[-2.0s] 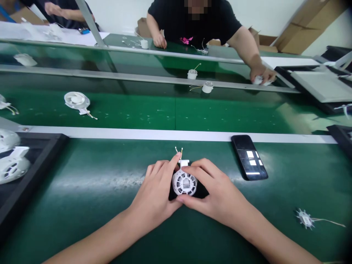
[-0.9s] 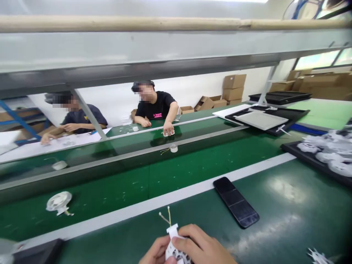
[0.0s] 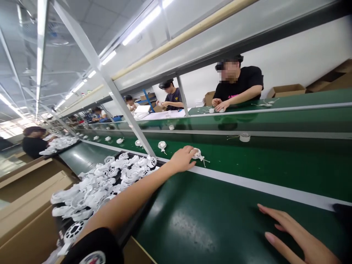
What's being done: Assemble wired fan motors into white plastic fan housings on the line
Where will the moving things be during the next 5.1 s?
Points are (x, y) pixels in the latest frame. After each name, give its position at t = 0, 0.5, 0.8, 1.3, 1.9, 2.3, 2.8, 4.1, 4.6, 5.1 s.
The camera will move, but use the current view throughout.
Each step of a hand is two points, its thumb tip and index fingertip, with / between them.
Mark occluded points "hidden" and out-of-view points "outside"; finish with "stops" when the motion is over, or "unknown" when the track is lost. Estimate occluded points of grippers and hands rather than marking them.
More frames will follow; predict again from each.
white plastic fan housing: hidden (184, 178) (254, 221) (295, 212) (301, 211) (301, 211) (291, 219) (220, 207) (198, 171) (186, 150)
white wired fan motor: (245, 137) (245, 137) (245, 137) (255, 147) (261, 219) (263, 218) (260, 222) (318, 241) hidden hidden
left hand: (193, 161)/(192, 153) (180, 186)/(189, 174) (239, 166)/(251, 156) (251, 154)/(247, 147) (263, 243)/(262, 217) (259, 240)/(265, 222) (258, 242)/(265, 219) unknown

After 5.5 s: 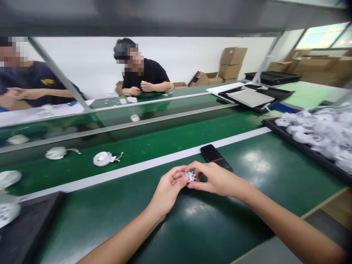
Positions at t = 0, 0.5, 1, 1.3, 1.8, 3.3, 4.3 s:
white star-shaped wired motor part: (190, 177) (175, 186) (175, 188) (176, 185) (177, 181) (184, 165) (186, 168)
white wired fan motor: hidden (166, 115) (166, 115) (166, 115) (171, 111) (171, 189) (168, 187)
left hand: (191, 176)/(191, 169) (172, 186)/(174, 184) (173, 185)/(174, 181) (175, 178)/(176, 170) (176, 116)/(175, 110) (179, 201)/(174, 178) (169, 195)/(171, 181)
right hand: (190, 187)/(185, 174) (180, 185)/(170, 176) (176, 199)/(168, 179) (176, 191)/(170, 180) (178, 187)/(173, 176) (174, 192)/(173, 187) (185, 172)/(184, 164)

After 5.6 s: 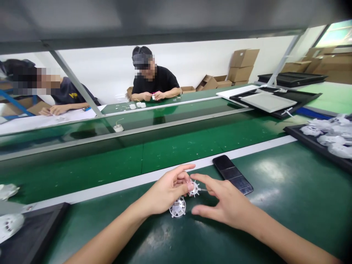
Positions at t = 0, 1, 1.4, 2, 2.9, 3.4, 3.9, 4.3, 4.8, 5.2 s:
white star-shaped wired motor part: (194, 188) (193, 176) (192, 172) (175, 219) (181, 207) (182, 204) (180, 237) (173, 237) (173, 236) (176, 230)
white wired fan motor: (118, 128) (129, 125) (133, 121) (161, 179) (160, 251) (161, 255) (153, 257) (159, 248) (163, 240) (170, 232)
left hand: (198, 186)/(197, 167) (139, 124)/(134, 121) (139, 120)/(134, 119) (163, 186)/(165, 173) (186, 259)/(174, 197) outside/(188, 238) outside/(186, 223) (177, 251)/(172, 198) (183, 263)/(174, 199) (176, 248)/(187, 222)
right hand: (196, 201)/(190, 178) (192, 180)/(190, 170) (191, 176)/(189, 169) (178, 229)/(171, 211) (184, 216)/(177, 198) (187, 212)/(181, 197) (186, 247)/(172, 225) (179, 245)/(169, 229) (186, 229)/(177, 218) (191, 231)/(190, 237)

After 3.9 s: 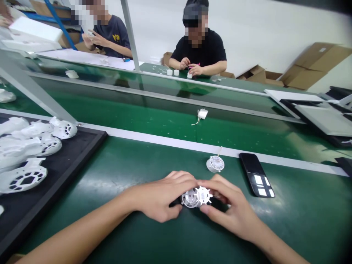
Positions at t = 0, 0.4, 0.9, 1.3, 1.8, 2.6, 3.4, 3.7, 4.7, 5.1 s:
white star-shaped wired motor part: (203, 196) (192, 194) (191, 194) (191, 192) (185, 190) (188, 183) (191, 186) (196, 186) stops
white wired fan motor: (190, 197) (192, 194) (193, 191) (195, 189) (188, 189) (189, 184) (193, 188) (198, 188) stops
white wired fan motor: (202, 114) (202, 114) (202, 114) (202, 114) (202, 114) (202, 114) (166, 103) (172, 109) (155, 215) (153, 215)
white plastic fan housing: (23, 178) (23, 178) (23, 178) (23, 178) (23, 178) (23, 178) (23, 178) (23, 178) (23, 178) outside
left hand: (183, 215)/(208, 189) (190, 205)/(202, 165) (193, 215)/(202, 166) (192, 202)/(207, 189) (184, 204)/(195, 180) (190, 196)/(196, 179) (173, 100)/(167, 95) (174, 114)/(170, 109) (164, 232)/(164, 204) outside
right hand: (204, 206)/(198, 184) (192, 202)/(188, 187) (202, 194)/(196, 182) (205, 197)/(201, 201) (215, 183)/(209, 173) (196, 189)/(192, 182) (195, 193)/(196, 186) (202, 196)/(199, 185) (160, 221)/(157, 215) unknown

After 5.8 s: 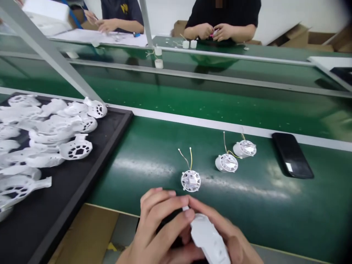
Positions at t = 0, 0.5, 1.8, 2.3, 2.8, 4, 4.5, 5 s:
white star-shaped wired motor part: (228, 162) (228, 162) (228, 162) (224, 165) (210, 168) (210, 168) hidden hidden
white wired fan motor: (227, 163) (227, 163) (227, 163) (224, 166) (210, 168) (210, 168) (212, 188) (213, 189)
white wired fan motor: (190, 180) (191, 185) (199, 193) hidden hidden hidden hidden hidden
white plastic fan housing: (208, 238) (191, 184) (197, 204) (170, 101) (161, 99) stops
white plastic fan housing: hidden hidden hidden hidden (36, 127) (261, 198) (237, 197) (222, 189)
left hand: (192, 236)/(195, 216) (185, 192)/(182, 160) (194, 187)/(199, 176) (176, 107)/(176, 98) (54, 130)/(37, 124) (145, 158)/(140, 146) (208, 194)/(211, 159) (206, 198)/(209, 161)
right hand: (215, 263)/(186, 205) (189, 195)/(190, 173) (192, 208)/(196, 174) (223, 175)/(227, 148) (209, 181)/(209, 153) (244, 204)/(248, 179) (222, 204)/(228, 179) (213, 204)/(216, 179)

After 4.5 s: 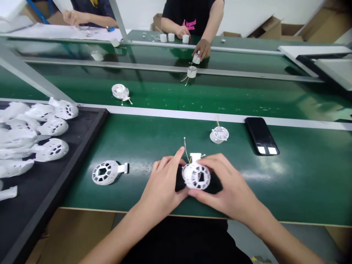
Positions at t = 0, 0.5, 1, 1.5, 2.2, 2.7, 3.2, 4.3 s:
white plastic fan housing: (197, 176) (190, 172) (188, 169) (143, 97) (120, 76) stops
white plastic fan housing: (106, 172) (106, 172) (106, 172) (106, 172) (186, 152) (182, 149) (191, 161) (200, 144)
white wired fan motor: (192, 72) (192, 72) (192, 72) (192, 72) (167, 63) (184, 85) (205, 116) (206, 121)
white wired fan motor: (196, 58) (196, 58) (196, 58) (196, 58) (196, 58) (216, 43) (225, 124) (174, 172)
left hand: (187, 182)/(184, 147) (186, 185)/(183, 150) (185, 186)/(185, 151) (146, 99)/(141, 101) (173, 76)/(168, 65) (193, 77)/(190, 72) (209, 143)/(211, 123) (174, 178)/(171, 156)
right hand: (195, 188)/(199, 163) (188, 189)/(190, 166) (185, 185)/(189, 168) (145, 176)/(142, 148) (186, 161)/(188, 153) (181, 154)/(177, 147) (189, 163)/(179, 149) (176, 169)/(169, 164)

